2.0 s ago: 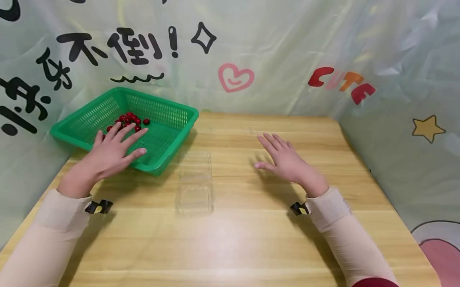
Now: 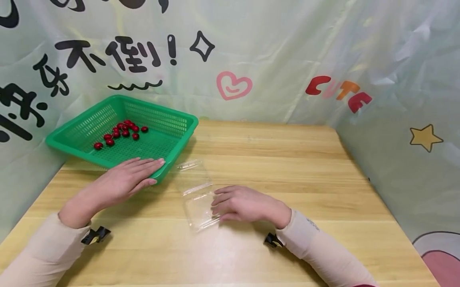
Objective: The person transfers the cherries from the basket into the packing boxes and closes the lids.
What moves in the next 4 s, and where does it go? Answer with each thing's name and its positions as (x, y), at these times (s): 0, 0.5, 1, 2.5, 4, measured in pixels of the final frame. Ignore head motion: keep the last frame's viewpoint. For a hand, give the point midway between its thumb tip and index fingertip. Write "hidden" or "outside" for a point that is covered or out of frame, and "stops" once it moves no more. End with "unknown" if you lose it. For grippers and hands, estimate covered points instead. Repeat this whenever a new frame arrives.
green plastic basket: (126, 137) (134, 138) (144, 140) (144, 141) (149, 141)
clear plastic clamshell box: (197, 195) (213, 183) (230, 173) (251, 160) (290, 146)
left hand: (161, 173) (174, 175) (191, 176) (148, 175) (91, 128)
right hand: (220, 219) (232, 208) (246, 199) (266, 183) (304, 163)

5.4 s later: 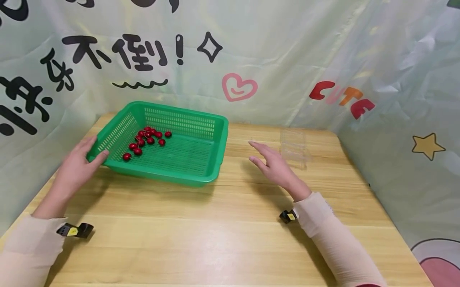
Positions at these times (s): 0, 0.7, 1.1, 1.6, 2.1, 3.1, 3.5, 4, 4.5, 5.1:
green plastic basket: (162, 143) (168, 144) (169, 144) (173, 146) (187, 148) (212, 153) (212, 154) (212, 155) (211, 155) (215, 160)
clear plastic clamshell box: (293, 148) (293, 148) (293, 148) (293, 148) (293, 148) (293, 148) (293, 148) (293, 148) (293, 147) (296, 159)
left hand: (101, 142) (108, 134) (114, 138) (121, 146) (139, 153) (162, 160) (161, 151) (163, 138) (163, 141) (166, 147)
right hand: (253, 150) (235, 145) (227, 152) (234, 152) (249, 154) (270, 157) (275, 152) (293, 149) (298, 161) (303, 180)

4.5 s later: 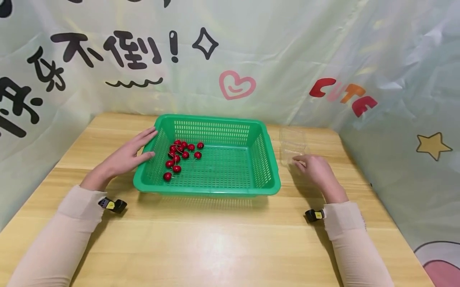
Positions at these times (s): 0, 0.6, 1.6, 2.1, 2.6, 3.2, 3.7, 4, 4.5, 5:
clear plastic clamshell box: (293, 147) (296, 159) (299, 168) stops
left hand: (158, 142) (161, 148) (162, 149) (162, 149) stops
right hand: (298, 161) (304, 181) (306, 177) (284, 152) (251, 125) (221, 110) (207, 118) (208, 122) (200, 141) (199, 151)

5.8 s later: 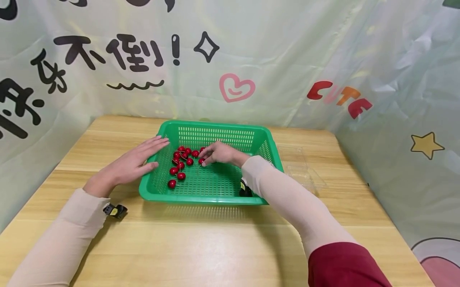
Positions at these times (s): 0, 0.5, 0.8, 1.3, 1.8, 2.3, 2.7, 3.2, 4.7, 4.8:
red cherry: (201, 161) (202, 159) (202, 155) (204, 142) (211, 128) (222, 113) (229, 109) (254, 104) (303, 153) (303, 156)
right hand: (203, 161) (203, 161) (203, 156) (205, 142) (212, 126) (224, 110) (232, 106) (256, 102) (305, 155) (306, 159)

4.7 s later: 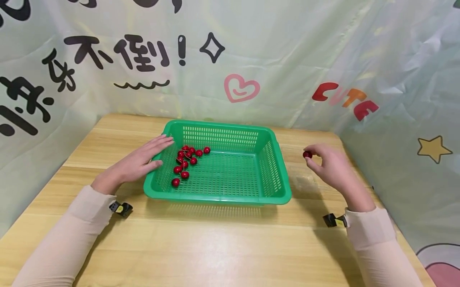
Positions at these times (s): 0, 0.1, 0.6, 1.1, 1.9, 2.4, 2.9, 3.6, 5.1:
red cherry: (307, 155) (307, 157) (304, 169) (303, 177) (296, 186) (293, 180) (295, 170) stops
right hand: (309, 157) (310, 160) (307, 171) (306, 181) (299, 189) (295, 192) (300, 185) (301, 164) (219, 126)

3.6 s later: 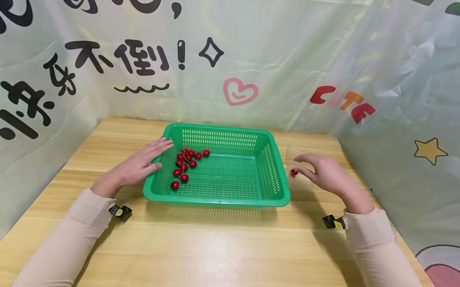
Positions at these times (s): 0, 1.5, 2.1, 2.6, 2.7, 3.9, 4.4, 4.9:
right hand: (300, 166) (218, 128) (199, 144) (195, 155) (194, 156) (193, 162) stops

